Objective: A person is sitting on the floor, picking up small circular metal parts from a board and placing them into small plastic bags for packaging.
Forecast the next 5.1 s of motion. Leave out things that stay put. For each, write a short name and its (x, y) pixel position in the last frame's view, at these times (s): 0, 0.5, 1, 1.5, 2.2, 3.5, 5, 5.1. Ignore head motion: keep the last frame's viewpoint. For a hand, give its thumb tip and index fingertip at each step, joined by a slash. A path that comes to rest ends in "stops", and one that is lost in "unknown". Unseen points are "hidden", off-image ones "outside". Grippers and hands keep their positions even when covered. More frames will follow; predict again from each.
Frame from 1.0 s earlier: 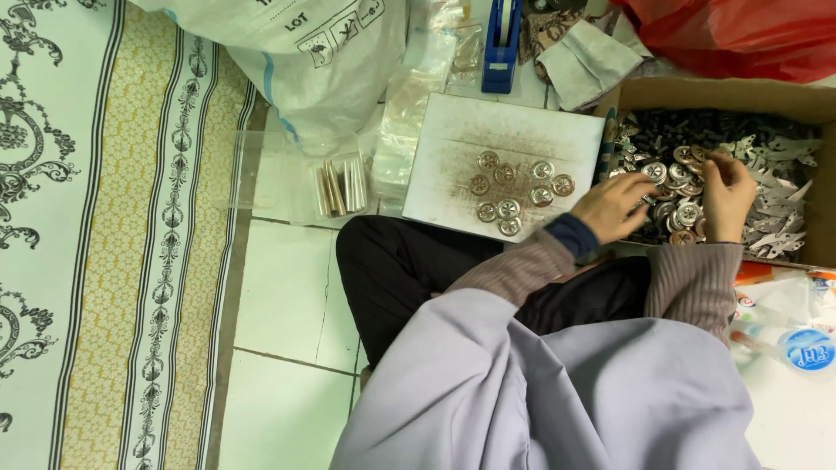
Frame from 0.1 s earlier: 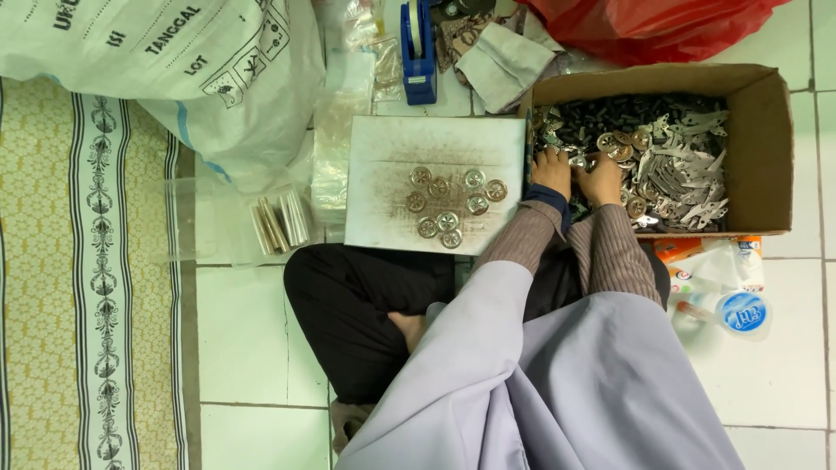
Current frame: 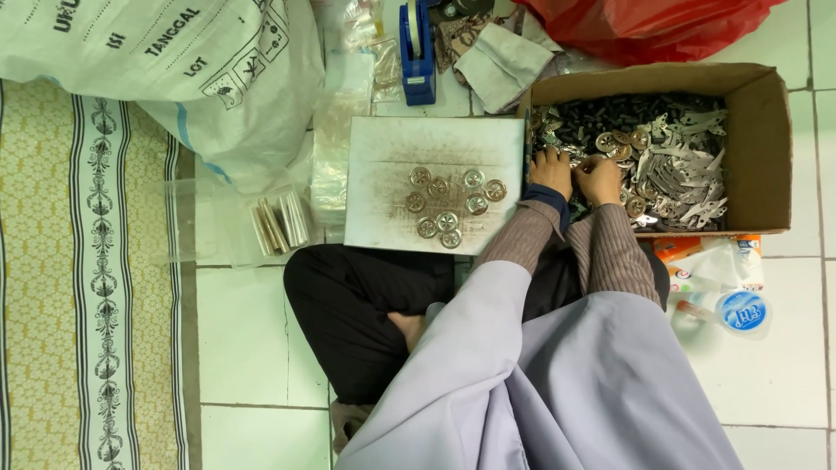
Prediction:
round metal disc: (415, 201) (415, 201) (415, 201) (415, 201) (393, 184) (365, 193) stops
round metal disc: (438, 187) (438, 187) (438, 187) (438, 187) (438, 187) (426, 182) (398, 184) (399, 185)
round metal disc: (447, 221) (447, 221) (447, 221) (447, 221) (447, 221) (447, 221) (424, 208) (424, 209)
left hand: (560, 171)/(560, 154) (556, 163)/(558, 161) (590, 157)/(592, 141) (567, 165)/(562, 152) (437, 219)/(429, 194) (432, 205)/(443, 184) (439, 208)/(429, 199) (439, 208)/(432, 196)
right hand: (575, 169)/(580, 168) (574, 179)/(576, 170) (600, 152)/(600, 147) (574, 157)/(577, 146) (458, 215)/(454, 189) (444, 232)/(439, 196) (460, 214)/(454, 191) (458, 216)/(450, 194)

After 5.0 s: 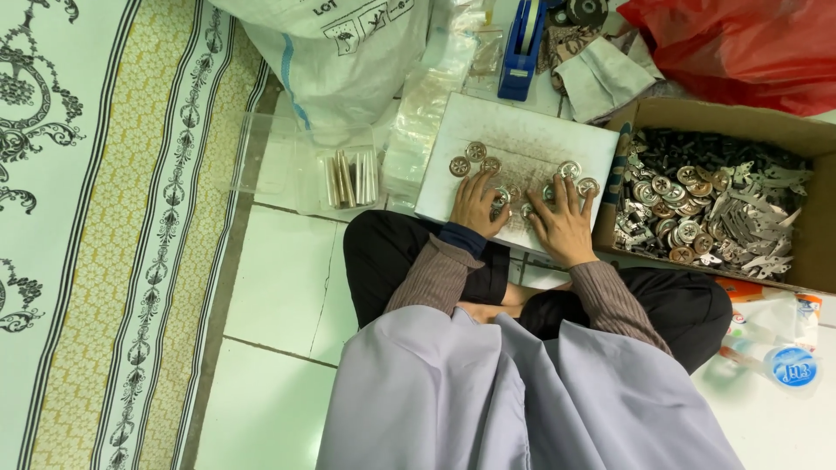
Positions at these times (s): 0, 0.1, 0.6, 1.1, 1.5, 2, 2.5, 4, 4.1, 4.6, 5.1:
clear plastic bag: hidden hidden hidden hidden (413, 142) (413, 141) (502, 230) (504, 185) (517, 204) (525, 203) (489, 196)
left hand: (508, 202)/(500, 192) (508, 203)/(504, 190) (506, 200)/(506, 190) (501, 197)/(496, 181) (419, 164)/(414, 145) (415, 153)/(414, 150) (508, 238)/(499, 213) (499, 220)/(492, 202) (506, 225)/(497, 199) (507, 220)/(499, 201) (492, 222)/(490, 214)
right hand: (529, 212)/(529, 190) (527, 214)/(524, 191) (522, 216)/(523, 191) (531, 207)/(547, 179) (526, 216)/(537, 182) (526, 217)/(535, 186) (503, 216)/(496, 214) (550, 206)/(556, 219) (554, 204)/(558, 217) (548, 196)/(551, 197) (507, 220)/(511, 215)

